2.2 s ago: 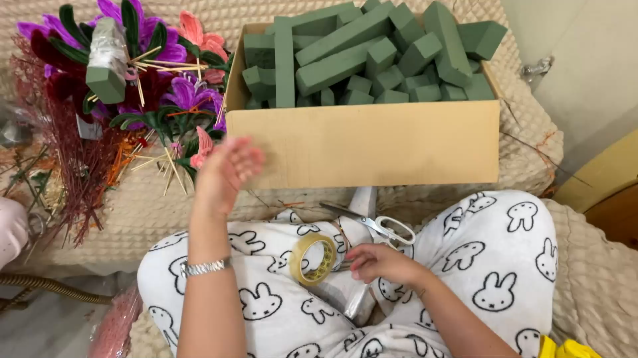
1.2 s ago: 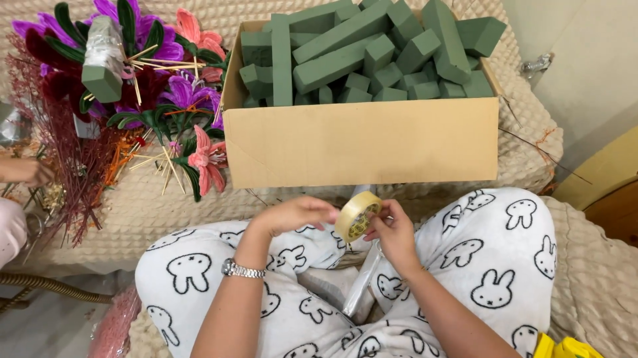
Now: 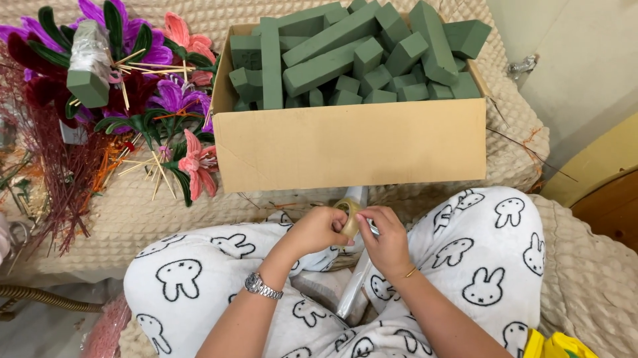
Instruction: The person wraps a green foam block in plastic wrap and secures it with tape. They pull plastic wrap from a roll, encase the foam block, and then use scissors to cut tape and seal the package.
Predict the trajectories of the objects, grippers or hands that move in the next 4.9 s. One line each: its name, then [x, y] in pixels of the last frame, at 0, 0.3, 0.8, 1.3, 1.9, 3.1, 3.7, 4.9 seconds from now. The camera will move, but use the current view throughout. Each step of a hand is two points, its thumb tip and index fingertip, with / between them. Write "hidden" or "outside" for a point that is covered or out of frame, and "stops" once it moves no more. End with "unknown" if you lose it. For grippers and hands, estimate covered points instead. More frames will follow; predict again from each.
roll of clear yellowish tape: [347, 217] [346, 222] [349, 225] [352, 250] [322, 264] [327, 265] [325, 261] [330, 237]
left hand: [349, 242]/[345, 233] [346, 246]/[342, 237] [348, 247]/[344, 237] [332, 288]/[347, 268] [274, 206]/[269, 194] [278, 224]/[276, 223] [290, 229]/[293, 228] [308, 233]/[308, 229]
right hand: [358, 216]/[357, 214] [360, 216]/[358, 217] [361, 216]/[360, 218] [383, 205]/[381, 210] [289, 238]/[289, 243] [309, 248]/[310, 236] [318, 245]/[315, 230] [318, 245]/[319, 232]

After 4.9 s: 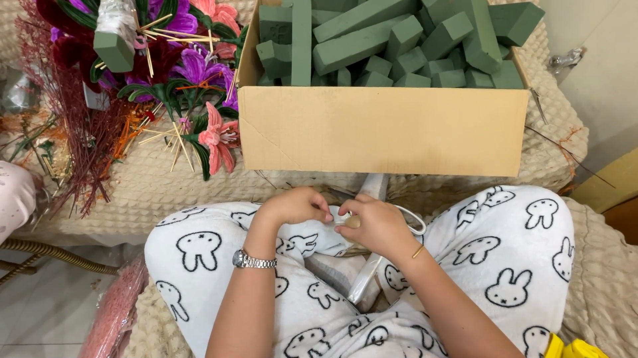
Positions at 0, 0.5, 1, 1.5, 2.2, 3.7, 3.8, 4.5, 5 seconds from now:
roll of clear yellowish tape: [352, 224] [360, 219] [348, 239] [358, 242] [332, 253] [351, 235] stops
white-handled scissors: [393, 212] [393, 212] [393, 212] [393, 212] [393, 212] [393, 212] [393, 212] [379, 209] hidden
white roll of plastic wrap: [367, 274] [367, 274] [367, 274] [367, 274] [367, 274] [367, 274] [367, 280] [373, 257] [368, 203]
left hand: [331, 218]/[330, 214] [333, 215]/[335, 210] [318, 220]/[322, 217] [327, 218]/[328, 208] [297, 222]/[295, 210] [376, 244]/[373, 243] [381, 258]/[377, 255] [379, 269]/[374, 263] [371, 213]/[366, 199]
right hand: [342, 231]/[342, 218] [346, 228]/[347, 213] [333, 230]/[345, 227] [339, 229]/[355, 225] [311, 233]/[326, 234] unknown

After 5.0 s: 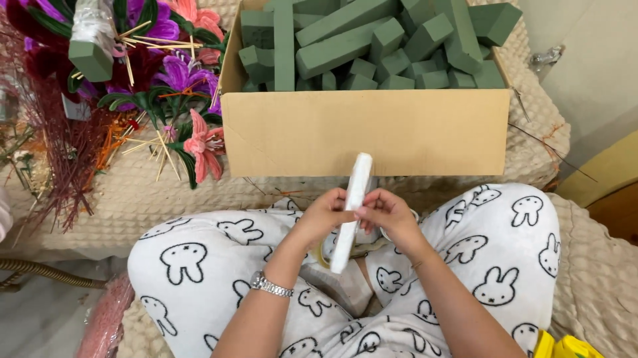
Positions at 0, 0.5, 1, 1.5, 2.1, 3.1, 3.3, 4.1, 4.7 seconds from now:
white roll of plastic wrap: [351, 213] [356, 206] [341, 227] [370, 251] [366, 249] [343, 239] [307, 217] [350, 256] [378, 274]
clear plastic bag: hidden hidden [384, 207] [444, 207] [417, 229] [385, 229] [414, 214] [441, 198] [355, 222]
left hand: [361, 216]/[356, 203] [363, 194]/[357, 197] [339, 174]/[337, 184] [361, 196]/[359, 205] [362, 225]/[370, 204] [336, 182]/[339, 186] [273, 166]/[276, 175] [376, 216]/[375, 217] [322, 187]/[323, 179]
right hand: [365, 204]/[363, 200] [374, 198]/[373, 197] [414, 197]/[408, 185] [501, 170]/[507, 187] [364, 216]/[370, 208] [409, 176]/[405, 185] [466, 167]/[457, 177] [491, 161]/[480, 162] [374, 215]/[376, 205]

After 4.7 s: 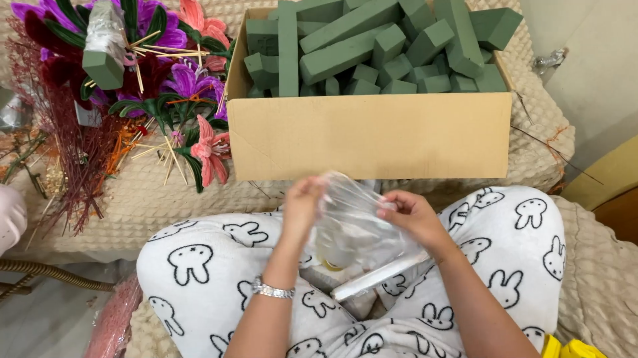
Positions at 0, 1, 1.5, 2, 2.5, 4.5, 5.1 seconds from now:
clear plastic bag: [357, 224] [371, 222] [354, 221] [355, 217] [358, 217] [404, 186] [392, 184]
left hand: [324, 189]/[325, 181] [314, 182]/[294, 149] [360, 205]/[356, 202] [390, 224]/[379, 220] [354, 198]/[355, 194] [406, 237]/[413, 218] [366, 205]/[365, 176]
right hand: [375, 216]/[377, 207] [407, 193]/[403, 179] [396, 202]/[393, 187] [388, 208]/[393, 203] [397, 206]/[395, 196] [412, 230]/[419, 214] [399, 205]/[441, 183]

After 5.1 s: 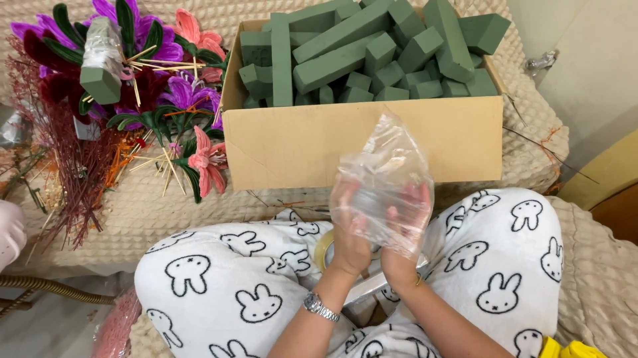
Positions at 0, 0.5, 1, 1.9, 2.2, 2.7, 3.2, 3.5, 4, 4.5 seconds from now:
clear plastic bag: [385, 187] [351, 214] [343, 218] [382, 244] [369, 241] [354, 230] [364, 232] [352, 226] [351, 222] [350, 229]
left hand: [360, 209]/[358, 180] [338, 181]/[339, 180] [340, 201]/[327, 178] [409, 250]/[364, 203] [354, 233]/[351, 199] [348, 209]/[333, 190] [378, 218]/[349, 186] [364, 206]/[335, 179] [357, 205]/[320, 176] [357, 201]/[312, 176]
right hand: [392, 208]/[432, 185] [345, 231]/[368, 198] [355, 225]/[338, 212] [353, 233]/[383, 187] [384, 243]/[395, 189] [361, 210]/[384, 184] [373, 216]/[398, 184] [366, 211]/[390, 183] [359, 212]/[387, 178] [350, 213]/[363, 186]

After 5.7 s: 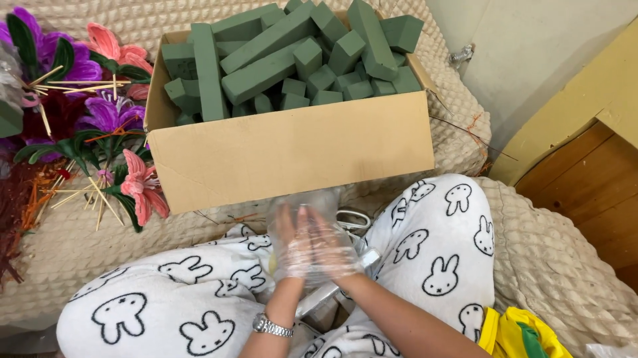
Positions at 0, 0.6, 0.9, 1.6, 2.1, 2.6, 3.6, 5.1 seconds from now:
clear plastic bag: [309, 237] [338, 235] [342, 231] [301, 236] [304, 253] [301, 249] [303, 250] [287, 228]
green foam block: [372, 40] [372, 40] [372, 40] [372, 40] [372, 40] [372, 40] hidden [231, 158]
left hand: [306, 206]/[286, 202] [347, 265]/[351, 231] [382, 275]/[388, 270] [369, 266]/[357, 249] [294, 235]/[294, 224] [273, 215]/[264, 209] [279, 222]/[259, 203] [290, 184]/[266, 167]
right hand: [317, 207]/[330, 189] [337, 201]/[341, 198] [335, 202]/[341, 194] [336, 241]/[319, 202] [307, 250]/[285, 237] [364, 84]/[390, 54] unknown

